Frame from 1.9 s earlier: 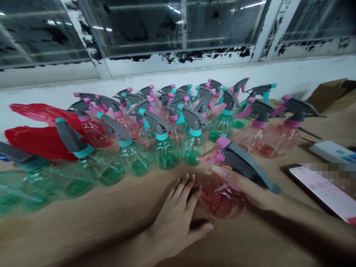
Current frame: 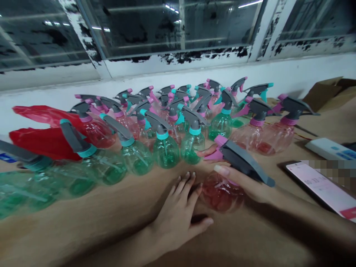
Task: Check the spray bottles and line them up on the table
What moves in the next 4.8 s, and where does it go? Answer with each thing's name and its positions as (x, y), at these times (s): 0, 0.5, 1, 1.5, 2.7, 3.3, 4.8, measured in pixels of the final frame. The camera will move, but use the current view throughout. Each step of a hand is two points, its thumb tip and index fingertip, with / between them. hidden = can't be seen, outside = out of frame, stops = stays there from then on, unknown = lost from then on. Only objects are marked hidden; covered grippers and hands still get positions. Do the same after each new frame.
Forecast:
pink spray bottle with grey trigger head: (227, 181) (227, 184) (230, 185) (235, 163) (222, 136) (223, 132) (223, 132)
pink spray bottle with grey trigger head: (250, 129) (250, 129) (250, 129) (250, 129) (250, 129) (250, 129) (247, 220)
left hand: (212, 223)/(203, 189) (212, 223)/(201, 190) (211, 221)/(202, 187) (208, 217)/(201, 186) (212, 206)/(212, 181) (228, 193)/(231, 172) (246, 251)/(228, 191)
right hand: (212, 170)/(202, 158) (218, 172)/(208, 173) (221, 194)/(215, 164) (232, 168)/(231, 151) (218, 140)/(222, 127) (263, 140)/(261, 135) (235, 244)/(242, 198)

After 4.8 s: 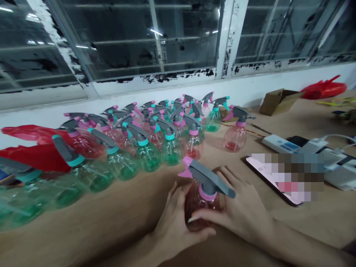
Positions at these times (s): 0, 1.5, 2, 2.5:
pink spray bottle with grey trigger head: (204, 200) (188, 169) (189, 169) (191, 170)
left hand: (210, 229)/(194, 183) (184, 217)/(178, 182) (183, 214)/(178, 183) (183, 214)/(179, 185)
right hand: (190, 215)/(202, 185) (178, 160)/(174, 157) unknown

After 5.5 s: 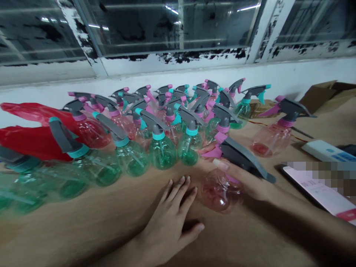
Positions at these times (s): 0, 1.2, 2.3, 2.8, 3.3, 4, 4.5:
right hand: (216, 167)/(205, 154) (216, 167)/(205, 158) (213, 162)/(202, 162) (213, 162)/(201, 161) (215, 167)/(204, 153) (215, 163)/(205, 158) (215, 160)/(209, 163)

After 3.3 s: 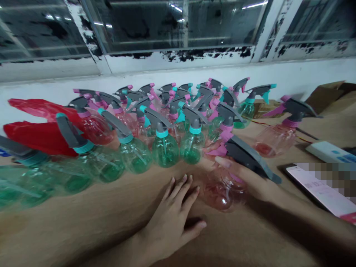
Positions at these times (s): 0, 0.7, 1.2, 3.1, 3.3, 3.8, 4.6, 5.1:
right hand: (218, 165)/(208, 151) (218, 161)/(209, 156) (219, 158)/(212, 161) (219, 162)/(210, 151) (218, 162)/(209, 152) (223, 154)/(223, 167) (220, 162)/(210, 153) (217, 165)/(207, 158)

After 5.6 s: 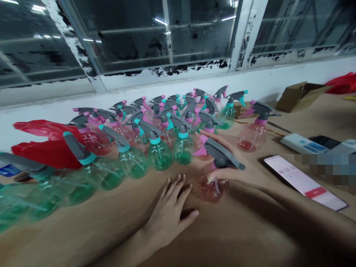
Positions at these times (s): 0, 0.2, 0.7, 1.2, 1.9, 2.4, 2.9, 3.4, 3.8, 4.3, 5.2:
pink spray bottle with grey trigger head: (215, 174) (215, 175) (227, 170) (240, 143) (228, 133) (231, 132) stops
pink spray bottle with grey trigger head: (255, 131) (255, 131) (255, 131) (255, 131) (255, 131) (255, 131) (251, 129) (268, 133) (235, 176) (205, 194) (202, 179)
left hand: (197, 212)/(193, 187) (196, 212)/(192, 187) (195, 207)/(194, 188) (215, 199)/(215, 182) (222, 195)/(222, 178) (219, 193)/(222, 177) (220, 191)/(223, 174) (217, 187)/(223, 175) (237, 203)/(221, 161) (213, 222)/(200, 179) (196, 213)/(188, 177)
right hand: (204, 178)/(199, 142) (210, 185)/(207, 136) (223, 176)/(220, 149) (235, 141)/(238, 134) (225, 131)/(230, 128) (251, 133)/(248, 129) (253, 122)/(254, 117) (268, 123)/(268, 121) (238, 172)/(236, 159) (194, 200)/(182, 158) (187, 170)/(180, 161)

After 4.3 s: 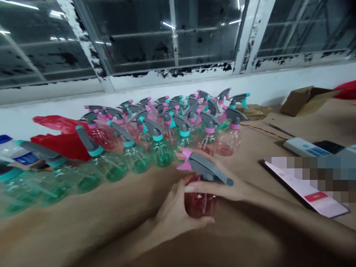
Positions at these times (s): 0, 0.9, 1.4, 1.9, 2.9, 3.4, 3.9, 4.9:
pink spray bottle with grey trigger head: (202, 189) (199, 174) (201, 170) (202, 171) (200, 170) (201, 170) (200, 170) hidden
left hand: (209, 216)/(198, 175) (194, 208)/(188, 175) (193, 204)/(189, 180) stops
right hand: (191, 192)/(181, 154) (185, 165)/(179, 157) (189, 162)/(181, 145) (190, 161)/(182, 149) (187, 158)/(188, 161) (189, 159)/(185, 154) (189, 158)/(183, 153) unknown

